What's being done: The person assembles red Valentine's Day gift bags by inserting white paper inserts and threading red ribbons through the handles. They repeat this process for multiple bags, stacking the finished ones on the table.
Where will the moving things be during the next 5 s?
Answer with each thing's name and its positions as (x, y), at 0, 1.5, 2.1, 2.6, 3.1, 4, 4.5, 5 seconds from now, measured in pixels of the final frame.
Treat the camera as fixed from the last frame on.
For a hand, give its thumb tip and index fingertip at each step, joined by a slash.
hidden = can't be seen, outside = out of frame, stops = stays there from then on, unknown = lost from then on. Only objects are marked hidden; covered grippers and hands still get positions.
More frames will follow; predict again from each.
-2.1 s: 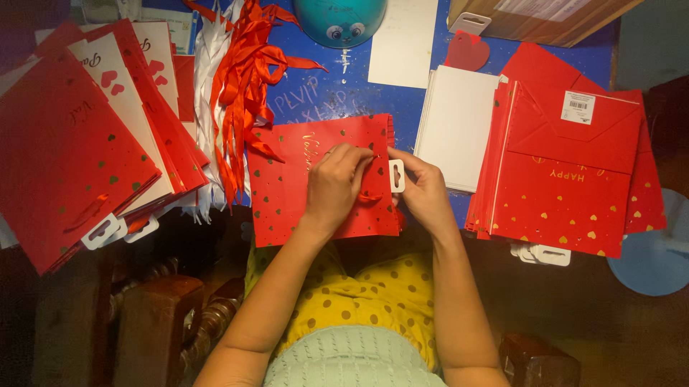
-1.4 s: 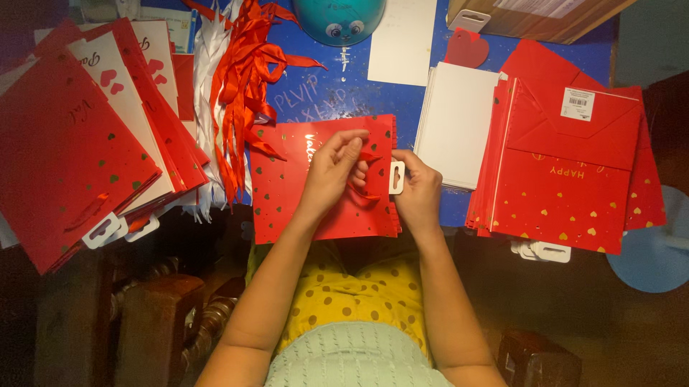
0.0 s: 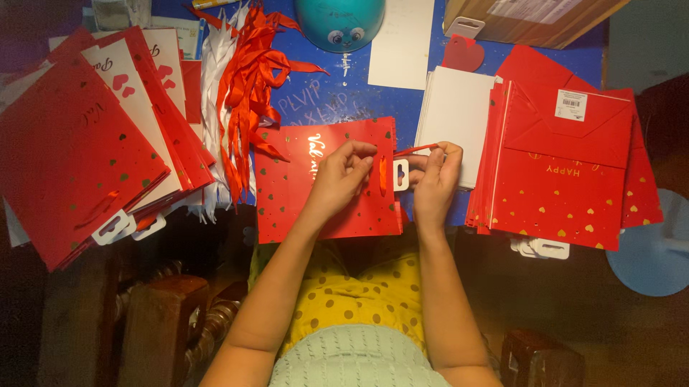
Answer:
red Valentine's gift bag with gold hearts: (327, 181) (326, 185) (337, 190) (344, 193) (405, 163) (374, 153) stops
red satin ribbon: (384, 172) hidden (402, 173) (398, 190) (467, 193) hidden hidden hidden
red satin ribbon: hidden hidden hidden hidden hidden hidden (299, 135) (332, 160)
left hand: (370, 159)/(375, 152) (380, 202)/(379, 163) (382, 219)/(384, 171) (399, 221)/(393, 171) (367, 197)/(371, 180) (279, 163)/(283, 143) (359, 179)/(353, 173) (393, 197)/(391, 184)
right hand: (440, 150)/(433, 147) (404, 207)/(387, 209) (417, 197)/(404, 204) (424, 199)/(439, 162) (482, 203)/(498, 176) (439, 208)/(422, 206) (396, 195)/(391, 181) (415, 190)/(412, 186)

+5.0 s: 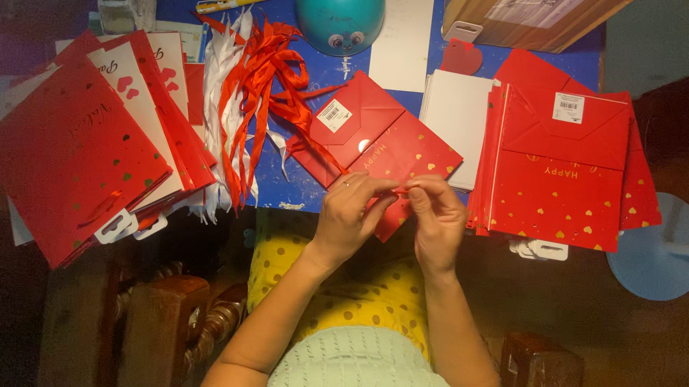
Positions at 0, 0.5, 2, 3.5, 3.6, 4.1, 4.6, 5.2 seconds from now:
red satin ribbon: (332, 161) (504, 218) (384, 217) (359, 173) (360, 175) (364, 205) (410, 185) (404, 177)
left hand: (392, 197)/(390, 185) (377, 202)/(377, 193) (385, 204)/(386, 191) (327, 147)/(332, 144) (326, 146)/(332, 143) (361, 151)/(375, 146) (406, 183)/(405, 181) (410, 182)/(402, 181)
right hand: (414, 191)/(411, 187) (675, 259)/(655, 248) (399, 206)/(406, 203) (384, 196)/(382, 190) (384, 200)/(387, 196) (403, 217)/(406, 212) (429, 204)/(437, 186) (422, 195)/(425, 189)

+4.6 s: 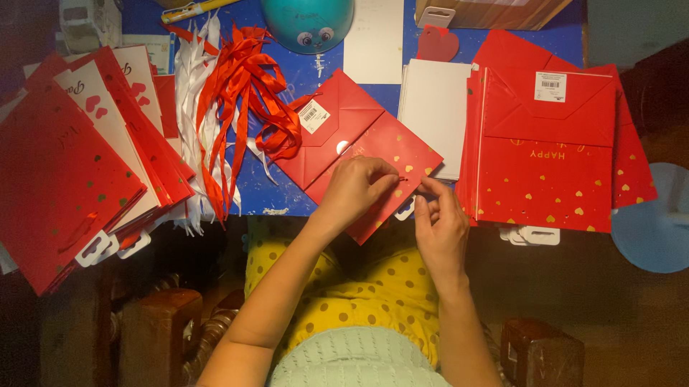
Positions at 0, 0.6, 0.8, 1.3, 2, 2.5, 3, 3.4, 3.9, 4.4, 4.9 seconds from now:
red Valentine's gift bag with gold hearts: (357, 155) (352, 156) (351, 158) (349, 168) (349, 168) (347, 166) (348, 168) (345, 165) (340, 165) (365, 170) (427, 137)
red satin ribbon: (398, 180) (391, 172) (389, 169) (365, 192) (393, 192) (407, 187) (401, 189) (396, 191) (390, 193) (384, 204) (442, 216)
left hand: (394, 178)/(393, 176) (398, 176)/(391, 176) (404, 171)/(397, 155) (367, 160)/(375, 152) (384, 177)/(389, 170) (388, 203)/(387, 166) (376, 204)/(387, 179) (382, 207)/(388, 180) (389, 225)/(398, 195) (384, 243)/(409, 215) (405, 227)/(408, 204)
right hand: (418, 198)/(425, 179) (412, 188)/(415, 182) (406, 188)/(411, 184) (410, 183)/(413, 182) (472, 182)/(469, 179) (447, 197)/(438, 194) (383, 225)/(376, 221) (399, 214)/(395, 207) (419, 221)/(421, 210) (440, 206)/(427, 188) (483, 198)/(484, 178)

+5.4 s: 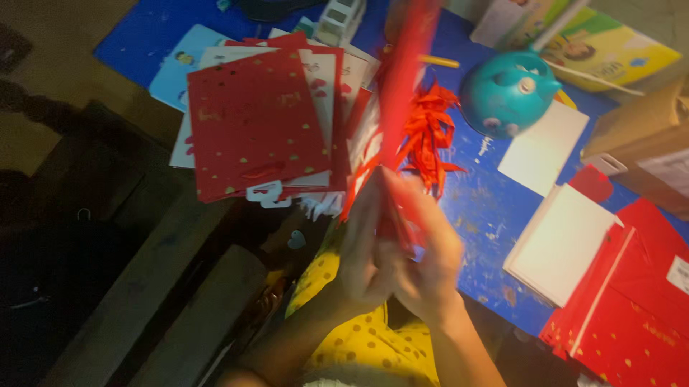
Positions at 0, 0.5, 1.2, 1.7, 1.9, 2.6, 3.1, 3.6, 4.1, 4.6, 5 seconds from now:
red Valentine's gift bag with gold hearts: (401, 124) (262, 109) (256, 116) stops
red Valentine's gift bag with gold hearts: (644, 312) (644, 312) (644, 312) (644, 312) (644, 312) (644, 312) (638, 318) (645, 318) (603, 302) (506, 236) (471, 241)
left hand: (398, 247)/(375, 190) (254, 222)/(211, 194) (386, 207)/(387, 176) (439, 224)/(448, 195) (471, 244)/(491, 215) (537, 281)/(578, 261) (530, 349)/(563, 320) (537, 332)/(555, 317) (557, 355)/(594, 356) (475, 285)/(492, 287) (446, 254)/(447, 225)
right hand: (384, 244)/(415, 185) (261, 209)/(253, 175) (376, 201)/(377, 171) (438, 228)/(452, 200) (475, 245)/(490, 221) (542, 297)/(594, 286) (562, 330)/(626, 338) (599, 362)/(598, 357) (533, 277)/(532, 276) (455, 206)/(455, 204) (446, 216)/(445, 214)

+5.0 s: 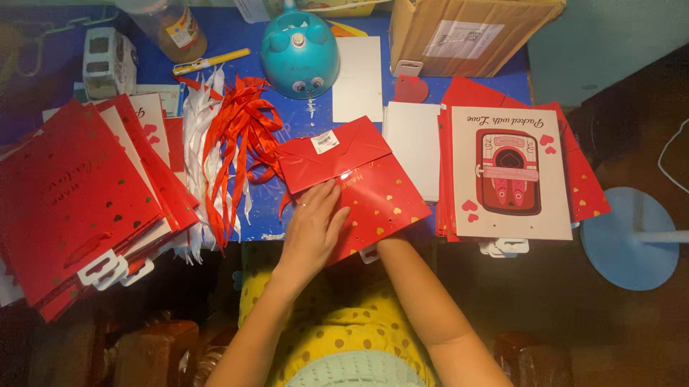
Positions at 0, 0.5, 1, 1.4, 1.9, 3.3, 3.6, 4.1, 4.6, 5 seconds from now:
red Valentine's gift bag with gold hearts: (353, 188) (351, 188) (350, 190) (353, 190) (354, 190) (350, 178) (335, 158) (327, 111) (311, 110) (321, 125)
left hand: (346, 210)/(336, 186) (358, 209)/(325, 162) (329, 163)/(328, 152) (339, 173)/(335, 171) (323, 115)/(324, 121) (345, 227)/(353, 214) (326, 176)/(328, 169) (272, 65)/(267, 56) (363, 158)/(367, 135) (388, 133)/(388, 115)
right hand: (337, 178)/(337, 177) (329, 168)/(328, 165) (334, 179)/(333, 176) (334, 183)/(332, 178) (332, 178)/(330, 174) (330, 178)/(327, 172) (310, 185)/(305, 179) (410, 172)/(410, 148) (377, 166)/(381, 129) (403, 175)/(415, 150)

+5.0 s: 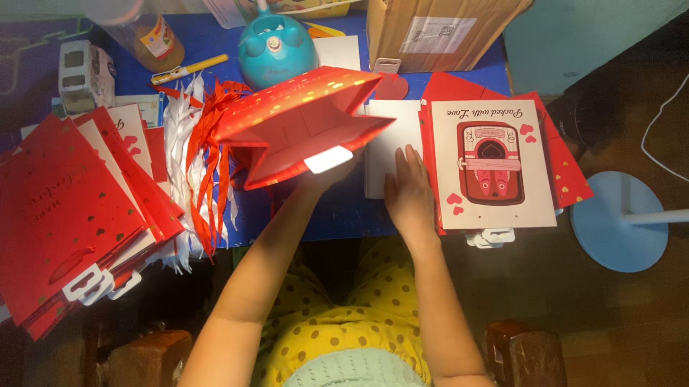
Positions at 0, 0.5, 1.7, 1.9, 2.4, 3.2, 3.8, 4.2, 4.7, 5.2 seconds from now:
red Valentine's gift bag with gold hearts: (305, 127) (300, 129) (269, 109) (298, 105) (300, 108) (323, 109) (338, 146) (317, 146) (326, 146) (341, 156)
white paper insert: (394, 145) (394, 147) (416, 140) (417, 128) (492, 128) (332, 160) hidden hidden hidden hidden
left hand: (372, 131)/(371, 113) (376, 114)/(373, 100) (398, 121)/(391, 107) (339, 175)/(340, 167) (275, 156)/(256, 150) (287, 167)/(295, 118) (257, 187)/(271, 127) (241, 182)/(252, 123) (255, 181)/(263, 118) (247, 180)/(255, 118)
right hand: (390, 172)/(400, 146) (382, 172)/(392, 153) (415, 149)/(427, 133) (418, 154)/(411, 146) (470, 164)/(465, 166) (368, 141)/(371, 141) (305, 140)/(307, 138) (310, 133)/(310, 130) (311, 135)/(312, 131) (301, 160)/(300, 152)

